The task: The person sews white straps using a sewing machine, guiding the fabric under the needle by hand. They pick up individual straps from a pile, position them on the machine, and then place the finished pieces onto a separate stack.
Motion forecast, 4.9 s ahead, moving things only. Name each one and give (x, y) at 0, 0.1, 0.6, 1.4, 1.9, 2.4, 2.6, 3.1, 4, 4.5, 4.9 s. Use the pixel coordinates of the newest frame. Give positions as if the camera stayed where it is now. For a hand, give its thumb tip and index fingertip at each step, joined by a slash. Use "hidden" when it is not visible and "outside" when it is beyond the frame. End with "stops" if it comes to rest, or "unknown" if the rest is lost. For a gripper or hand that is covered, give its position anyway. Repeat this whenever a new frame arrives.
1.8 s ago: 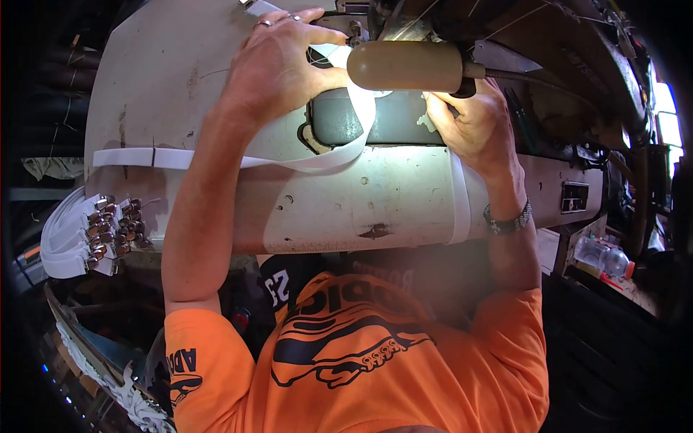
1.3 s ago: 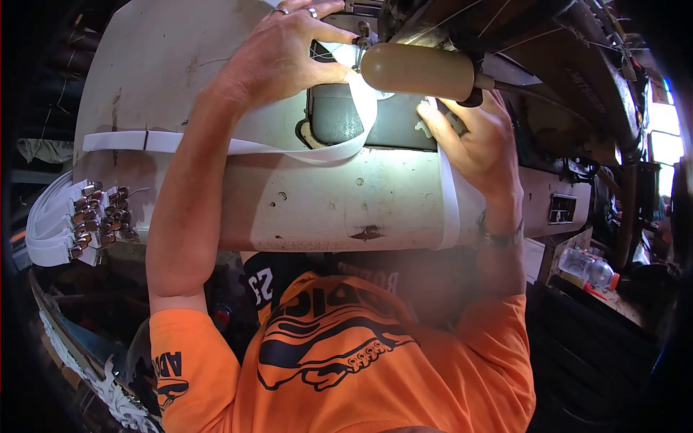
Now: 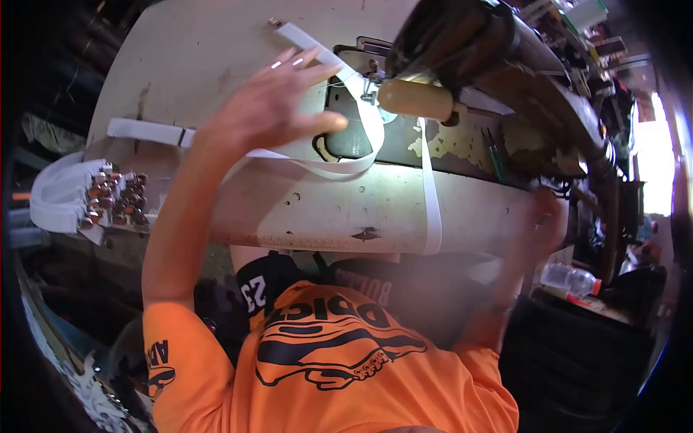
white suspender strap with metal clips: (366, 108) (366, 108) (379, 126) (342, 111) (343, 115) (344, 113) (345, 113) (348, 109) (354, 107) (350, 108) (351, 122)
left hand: (334, 122)/(331, 68) (298, 171)/(289, 126) (355, 295)/(364, 263) (362, 119)/(348, 96) (362, 118)/(346, 106) (353, 117)/(348, 99) (353, 116)/(349, 99) (356, 113)/(348, 98) (358, 114)/(349, 102) (359, 117)/(348, 106) (355, 120)/(338, 112)
right hand: (528, 192)/(545, 179) (426, 209)/(455, 182) (409, 175)/(421, 157) (425, 120)/(430, 93) (426, 116)/(431, 108) (429, 115)/(436, 101) (430, 116)/(436, 106) (434, 112)/(444, 111) (437, 110)/(441, 102) (436, 114)/(441, 93) (429, 99)/(436, 100)

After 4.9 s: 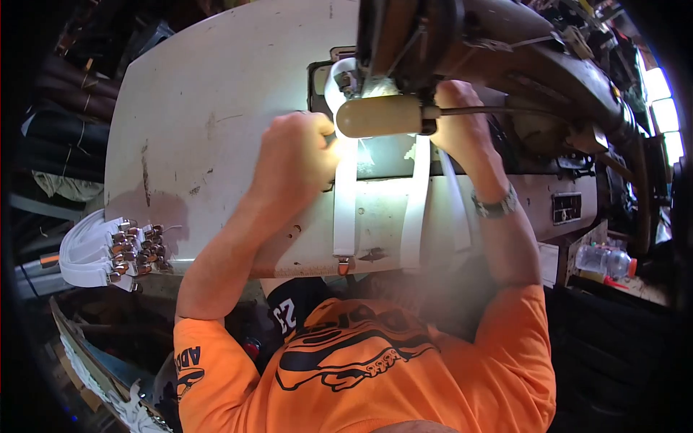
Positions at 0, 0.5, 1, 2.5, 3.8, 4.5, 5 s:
white suspender strap with metal clips: (344, 139) (341, 141) (343, 136) (347, 133) (340, 120) (340, 111) (343, 130)
left hand: (340, 140)/(322, 135) (362, 56)/(363, 38) (358, 183)/(341, 140) (350, 166)/(339, 146) (372, 55)/(371, 55) outside (320, 141)/(332, 115)
right hand: (416, 99)/(424, 97) (405, 98)/(406, 86) (407, 112)/(412, 106) (402, 130)/(407, 105) (408, 101)/(409, 96) (420, 92)/(422, 84) (411, 104)/(414, 100)

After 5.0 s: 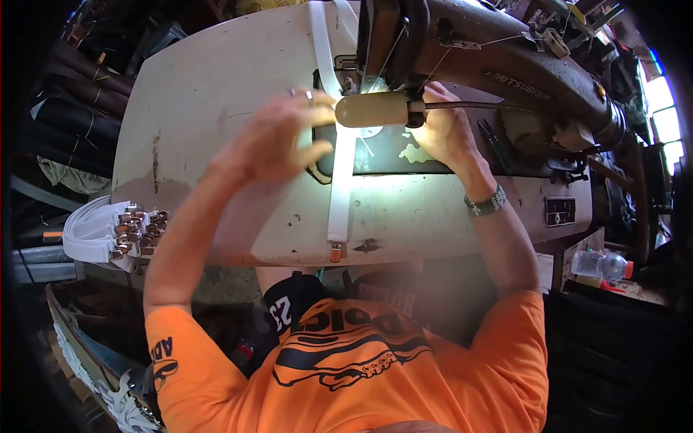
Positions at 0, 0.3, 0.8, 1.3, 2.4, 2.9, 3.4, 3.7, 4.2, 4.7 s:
white suspender strap with metal clips: (342, 130) (344, 128) (353, 141) stops
left hand: (321, 138)/(333, 115) (339, 160)/(350, 138) (362, 181)/(356, 150) (358, 182)/(345, 143) (353, 175)/(341, 137) (354, 173)/(340, 136) (355, 173)/(337, 144) (355, 171)/(335, 143) (354, 168)/(342, 131) (352, 170)/(339, 132)
right hand: (405, 107)/(408, 104) (393, 143)/(396, 129) (391, 146)/(391, 143) (391, 150)/(378, 138) (390, 152)/(374, 141) (391, 152)/(371, 138) (390, 152)/(376, 140) (391, 153)/(378, 141) (412, 181)/(391, 158) (619, 119)/(615, 102)

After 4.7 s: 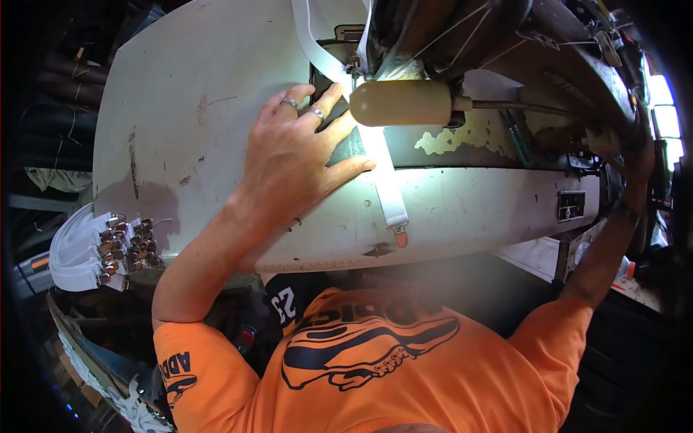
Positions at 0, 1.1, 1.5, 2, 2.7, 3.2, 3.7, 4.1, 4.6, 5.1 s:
white suspender strap with metal clips: (366, 129) (345, 102) (336, 95) (339, 106) (338, 101) (340, 90) stops
left hand: (363, 164)/(347, 117) (329, 69)/(321, 66) (336, 97)/(345, 84) (349, 115)/(346, 91) (345, 109)/(344, 85) (337, 100)/(338, 76) (343, 96)/(341, 76) (346, 96)/(342, 75) (345, 97)/(342, 75) (348, 101)/(347, 78)
right hand: (638, 122)/(635, 103) (467, 163)/(461, 149) (388, 115)/(390, 84) (390, 123)/(399, 76) (399, 116)/(410, 71) (403, 104)/(405, 73) (612, 195)/(602, 146) (634, 98)/(622, 93) (643, 112)/(628, 99) (641, 139)/(631, 122)

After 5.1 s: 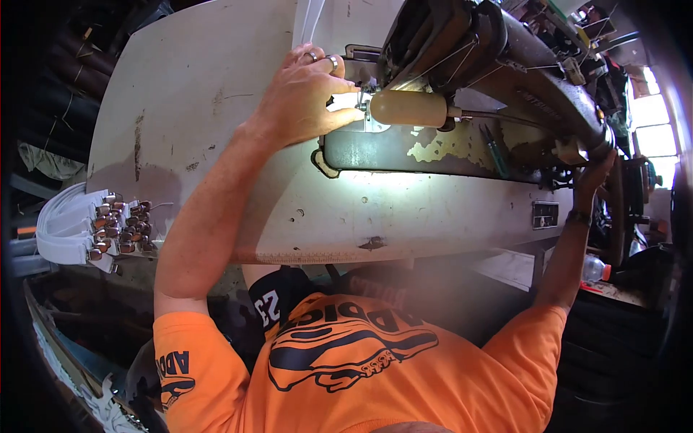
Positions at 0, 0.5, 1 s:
left hand: (352, 111)/(352, 91) (347, 107)/(348, 86) (336, 99)/(344, 77)
right hand: (613, 154)/(604, 140) (624, 143)/(618, 133) (617, 141)/(610, 121)

